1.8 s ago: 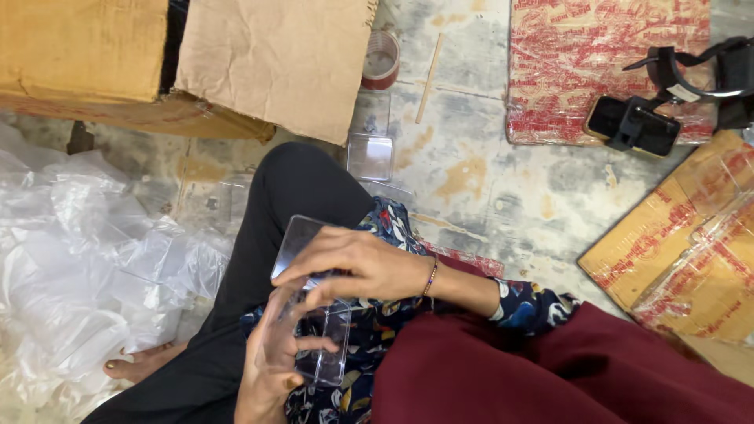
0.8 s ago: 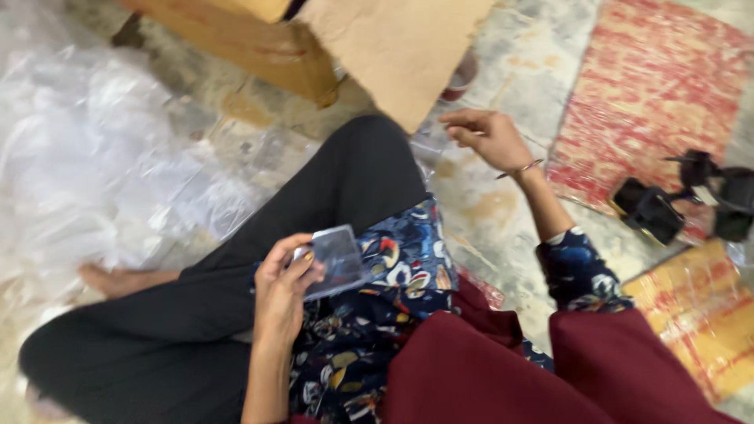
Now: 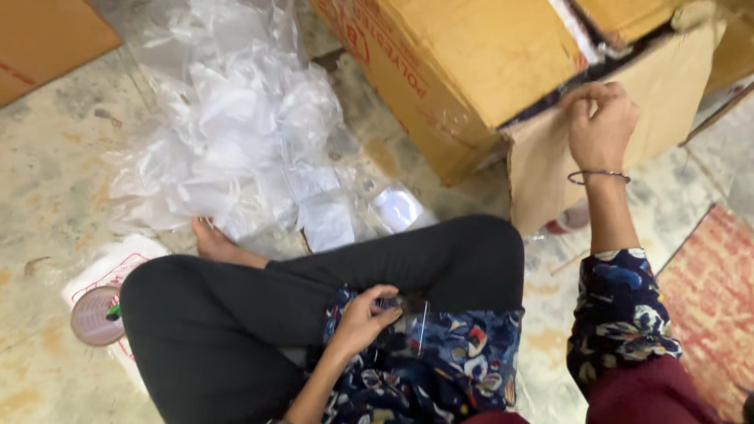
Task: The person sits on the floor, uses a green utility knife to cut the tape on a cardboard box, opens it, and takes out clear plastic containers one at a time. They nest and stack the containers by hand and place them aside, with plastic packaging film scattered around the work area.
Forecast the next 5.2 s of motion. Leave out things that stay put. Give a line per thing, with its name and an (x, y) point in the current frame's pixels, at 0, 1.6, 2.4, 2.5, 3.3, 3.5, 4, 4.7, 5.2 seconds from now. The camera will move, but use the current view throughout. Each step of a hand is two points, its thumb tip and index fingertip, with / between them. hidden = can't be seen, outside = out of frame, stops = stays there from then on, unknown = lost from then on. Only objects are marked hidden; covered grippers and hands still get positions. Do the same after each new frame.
clear plastic container: (404, 324) (363, 315) hidden hidden (351, 313) (351, 313) (351, 313) hidden hidden
red tape roll: (100, 316) hidden (84, 292) (51, 299) (104, 313) (111, 307) (106, 308) hidden hidden
green utility knife: (114, 311) (114, 311) (114, 311) (114, 311) (167, 290) (173, 281) (310, 155) outside outside
large yellow-brown cardboard box: (507, 65) hidden (436, 41) stops
left hand: (396, 312)/(394, 292) (358, 295)/(364, 287) (61, 306)/(44, 286) (31, 320)/(2, 301) (101, 332)/(64, 328) (101, 330)/(67, 322) (85, 322)/(63, 313) (196, 220)/(187, 208) (190, 219)/(179, 214)
right hand: (578, 105)/(569, 92) (469, 186)/(475, 173) (184, 272)/(176, 252) (145, 290)/(139, 279) (149, 311)/(154, 296) (154, 298)/(162, 281) (301, 173)/(305, 149) outside unknown

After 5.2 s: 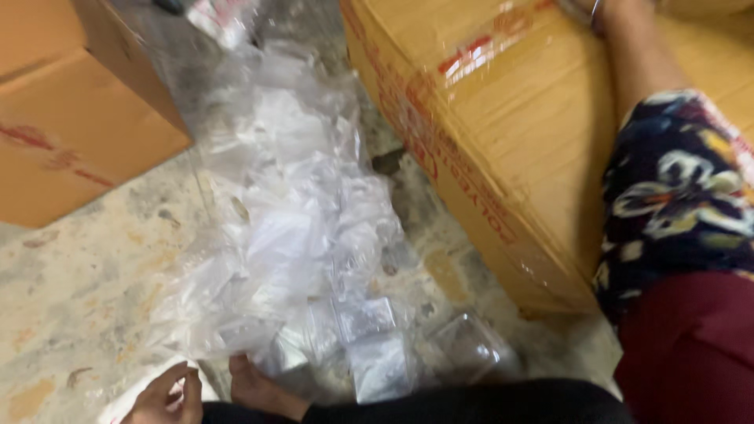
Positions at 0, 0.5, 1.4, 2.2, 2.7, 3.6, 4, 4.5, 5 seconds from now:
green utility knife: (625, 42) (596, 22) outside outside outside outside outside (752, 50) outside
large yellow-brown cardboard box: (530, 118) (530, 118) (611, 133) outside outside (612, 148) (616, 132) (620, 150) (615, 139)
left hand: (197, 371)/(185, 362) (203, 390)/(196, 384) (235, 392)/(234, 384) (295, 339)/(290, 323) outside (584, 84)/(533, 113) (529, 144)/(497, 171) (395, 217)/(398, 184) (415, 295)/(423, 287)

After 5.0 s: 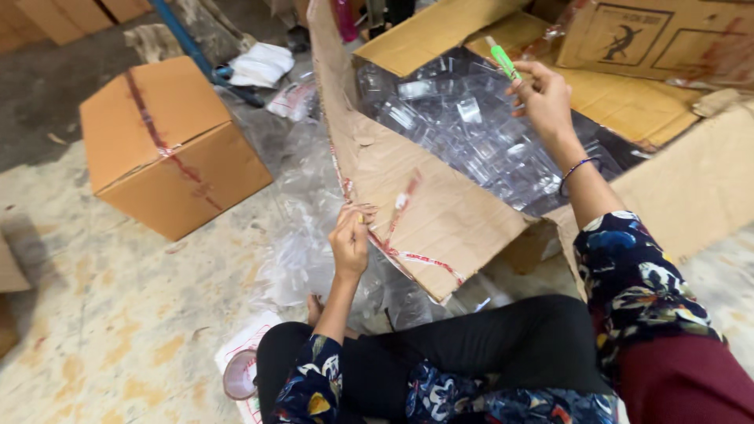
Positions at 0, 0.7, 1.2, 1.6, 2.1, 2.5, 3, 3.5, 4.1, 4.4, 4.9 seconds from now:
green utility knife: (507, 66) (572, 142) (552, 212) (527, 292) (457, 323) (439, 332) (433, 335) (435, 349) (435, 334) (439, 333) (443, 337)
large yellow-brown cardboard box: (477, 141) (487, 149) (524, 263) stops
left hand: (361, 217)/(370, 220) (374, 213)/(382, 203) (373, 195)/(371, 161) (411, 263)/(420, 256) (455, 318)/(459, 302) (435, 325)/(440, 315) (434, 332)/(438, 324) (434, 346)/(441, 334) (429, 342)/(436, 323) (431, 341)/(438, 328) (436, 340)/(441, 339)
right hand: (515, 79)/(511, 64) (575, 162)/(577, 143) (553, 225)/(559, 204) (534, 303)/(527, 274) (464, 329)/(452, 315) (453, 345)/(436, 323) (449, 349)/(433, 325) (449, 361)/(433, 352) (446, 360)/(440, 329) (448, 352)/(445, 329) (450, 353)/(451, 337)

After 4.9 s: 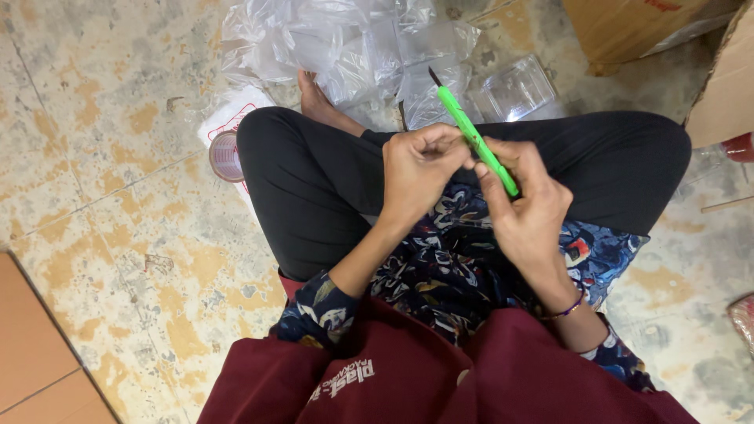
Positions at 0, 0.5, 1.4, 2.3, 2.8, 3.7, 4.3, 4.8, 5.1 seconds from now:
green utility knife: (477, 140) (478, 134) (449, 174) (434, 177) (446, 176) (450, 169) (457, 191) (455, 184) (454, 182)
left hand: (465, 141)/(472, 140) (460, 147)/(471, 144) (455, 157)/(449, 166) (442, 152)/(438, 167) (453, 154)/(447, 168) (457, 150)/(445, 158) (465, 170)/(462, 183) (460, 163)/(459, 172) (463, 164)/(457, 173)
right hand: (483, 162)/(490, 142) (487, 164)/(482, 149) (463, 185)/(465, 175) (445, 184)/(447, 178) (462, 183)/(461, 174) (466, 183)/(468, 179) (499, 173)/(493, 170) (478, 197)/(471, 188) (472, 196)/(467, 191)

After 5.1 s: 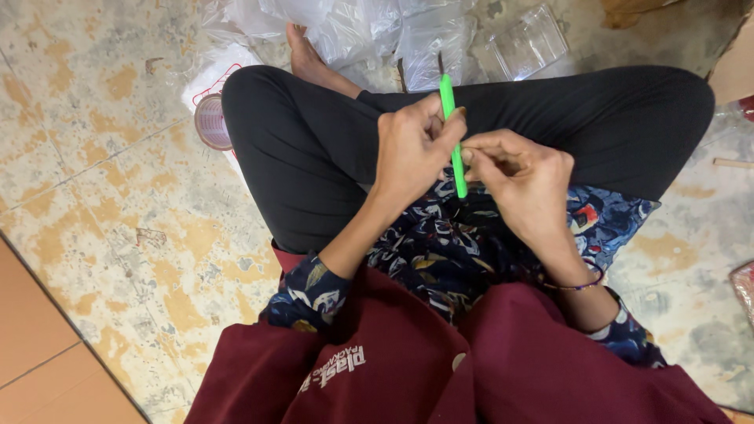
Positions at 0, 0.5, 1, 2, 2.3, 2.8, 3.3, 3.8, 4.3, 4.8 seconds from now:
green utility knife: (452, 135) (454, 135) (455, 148) (456, 148) (456, 160) (453, 153) (452, 149) (456, 150) (473, 139) (476, 148)
left hand: (463, 113)/(457, 125) (463, 111)/(450, 123) (464, 124)/(457, 133) (466, 128)/(449, 141) (466, 136)/(462, 146) (463, 132)/(451, 143) (462, 131)/(454, 141) (453, 128)/(460, 140) (451, 130)/(441, 147) (473, 146)/(474, 136)
right hand: (472, 151)/(467, 145) (470, 152)/(468, 148) (474, 144)/(479, 142) (468, 172)/(473, 163) (498, 140)/(497, 135) (468, 169)/(467, 164) (466, 164)/(473, 162) (495, 148)/(480, 157) (487, 159)/(488, 135) (495, 152)/(483, 138)

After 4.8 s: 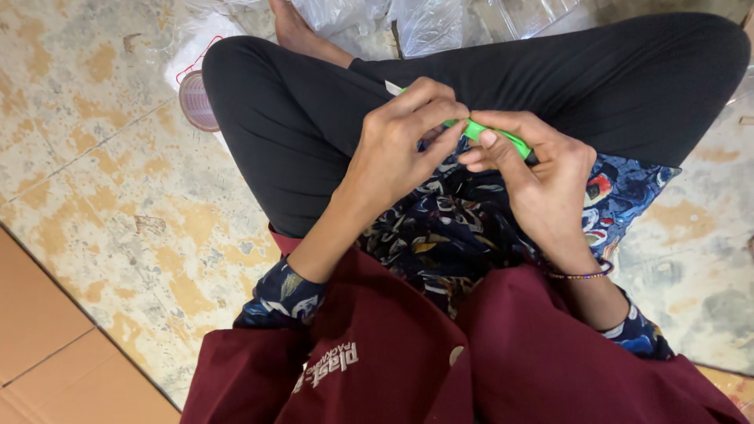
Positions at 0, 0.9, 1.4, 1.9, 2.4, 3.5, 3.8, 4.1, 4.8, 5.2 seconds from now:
green utility knife: (465, 126) (461, 138) (468, 125) (473, 136) (454, 165) (459, 158) (464, 142) (470, 133) (442, 146) (439, 147)
left hand: (463, 124)/(463, 112) (457, 132)/(457, 121) (454, 134)/(455, 117) (463, 140)/(455, 135) (388, 63)/(378, 67) (357, 70)/(363, 64) (370, 112)/(391, 110) (399, 140)/(417, 134) (420, 131)/(442, 121) (420, 131)/(443, 123)
right hand: (487, 130)/(474, 114) (483, 137)/(467, 128) (482, 127)/(486, 114) (478, 134)/(497, 125) (471, 170)/(459, 155) (484, 167)/(476, 148) (486, 157)/(489, 125) (496, 143)/(498, 113) (478, 164)/(459, 147) (469, 177)/(453, 150)

